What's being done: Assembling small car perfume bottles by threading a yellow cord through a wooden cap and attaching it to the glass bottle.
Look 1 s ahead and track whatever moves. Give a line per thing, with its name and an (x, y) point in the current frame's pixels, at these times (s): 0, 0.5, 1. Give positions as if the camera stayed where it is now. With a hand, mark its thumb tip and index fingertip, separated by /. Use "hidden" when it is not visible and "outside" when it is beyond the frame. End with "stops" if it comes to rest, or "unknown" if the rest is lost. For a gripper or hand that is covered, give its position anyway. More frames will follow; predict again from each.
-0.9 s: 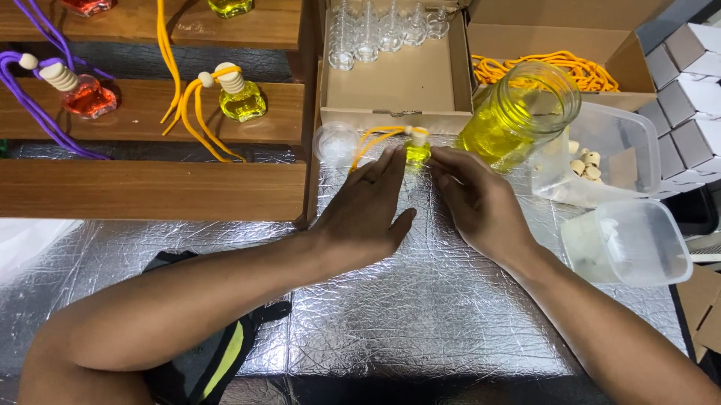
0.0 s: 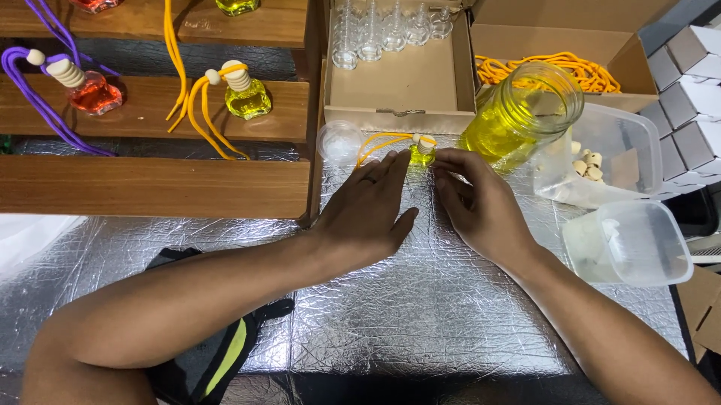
left hand: (410, 211)/(407, 156) (412, 213)/(407, 157) (427, 226)/(441, 204)
right hand: (442, 184)/(437, 157) (440, 186)/(436, 157) (463, 182)/(457, 160)

